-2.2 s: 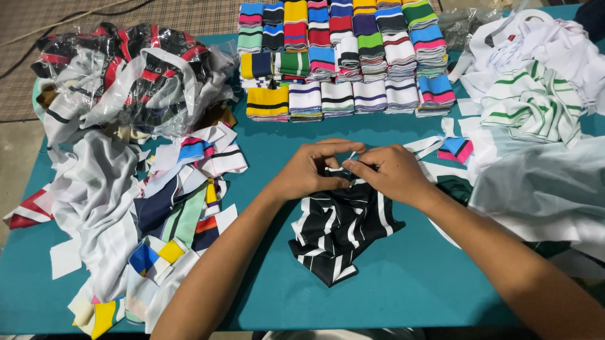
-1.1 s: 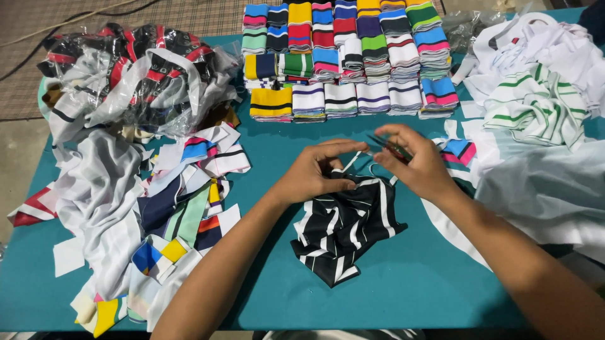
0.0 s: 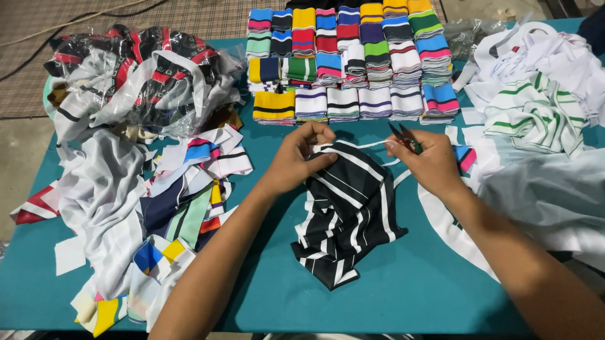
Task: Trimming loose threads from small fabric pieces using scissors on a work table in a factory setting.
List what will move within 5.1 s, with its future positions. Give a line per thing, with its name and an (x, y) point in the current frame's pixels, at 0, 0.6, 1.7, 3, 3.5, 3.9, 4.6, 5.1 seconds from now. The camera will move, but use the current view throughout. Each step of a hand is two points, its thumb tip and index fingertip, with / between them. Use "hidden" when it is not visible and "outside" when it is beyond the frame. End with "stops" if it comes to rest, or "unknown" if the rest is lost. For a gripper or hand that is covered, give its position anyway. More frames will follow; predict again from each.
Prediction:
small thread snips: (406, 140) (383, 159) (379, 160) hidden hidden hidden hidden hidden
left hand: (337, 157)/(336, 134) (351, 173)/(351, 152) (338, 140)/(336, 157) (335, 138)/(332, 160) (345, 136)/(335, 162) (338, 138)/(329, 164) (339, 137)/(335, 161) (338, 134)/(335, 159)
right hand: (389, 142)/(386, 138) (368, 166)/(369, 169) (362, 165)/(381, 180) (373, 152)/(376, 187) (371, 145)/(365, 162) (364, 149)/(374, 180) (368, 151)/(374, 181) (368, 149)/(382, 187)

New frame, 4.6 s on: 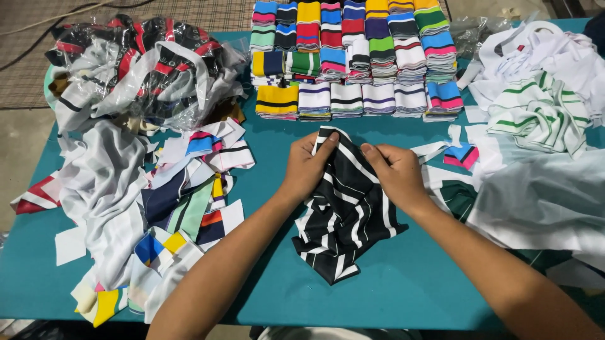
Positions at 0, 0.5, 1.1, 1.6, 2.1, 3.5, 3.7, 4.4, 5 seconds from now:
left hand: (340, 129)/(334, 153) (339, 126)/(335, 151) (341, 122)/(335, 149) (335, 126)/(331, 151) (341, 129)/(337, 151) (345, 147)/(340, 118) (344, 147)/(339, 118) (343, 146)/(332, 114) (343, 149)/(332, 113)

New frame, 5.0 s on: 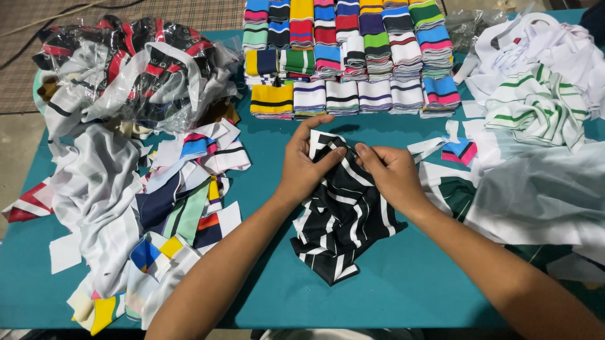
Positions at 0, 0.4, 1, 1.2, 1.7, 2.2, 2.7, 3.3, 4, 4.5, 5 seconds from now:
small thread snips: (354, 152) (354, 153) (353, 152) (353, 152) (352, 153) (354, 152) (352, 153) (382, 145) (377, 147) (375, 145) (359, 158)
left hand: (341, 149)/(328, 113) (343, 147)/(329, 111) (347, 149)/(337, 114) (349, 151)/(341, 117) (353, 154)/(348, 123) (355, 159)/(355, 131) (360, 162)/(362, 137) (363, 169)/(368, 148) (347, 148)/(347, 144) (340, 142)/(340, 145) (334, 137)/(334, 141)
right hand: (360, 142)/(367, 176) (361, 144)/(368, 178) (360, 143)/(367, 177) (360, 143)/(364, 174) (360, 144)/(366, 177) (360, 143)/(368, 176) (359, 143)/(370, 177) (365, 143)/(364, 139) (359, 152)/(357, 154) (385, 143)/(368, 151) (370, 148)/(370, 183)

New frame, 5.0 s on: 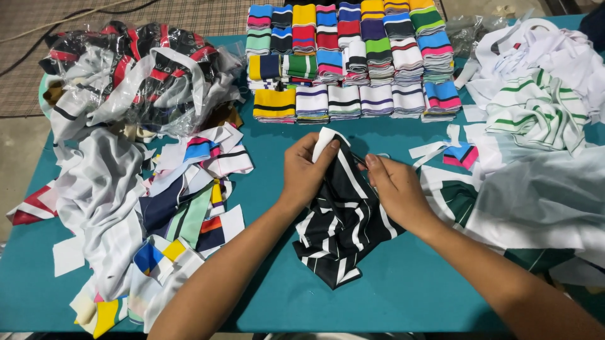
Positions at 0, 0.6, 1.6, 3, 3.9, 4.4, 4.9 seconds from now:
left hand: (337, 141)/(337, 144) (340, 146)/(341, 141) (338, 145)/(341, 137) (339, 145)/(340, 137) (342, 152)/(344, 137) stops

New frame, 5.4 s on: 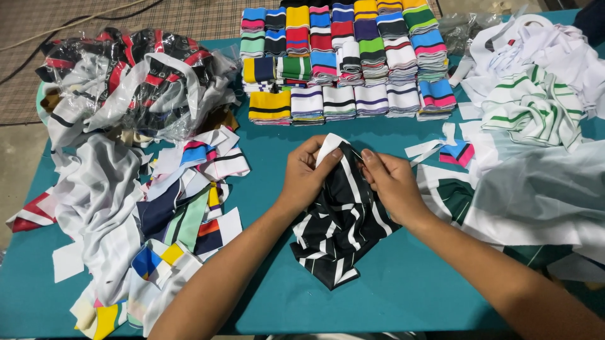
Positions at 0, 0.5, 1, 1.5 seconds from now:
left hand: (337, 152)/(339, 141) (339, 155)/(342, 143) (341, 156)/(344, 145) (345, 158)/(350, 148)

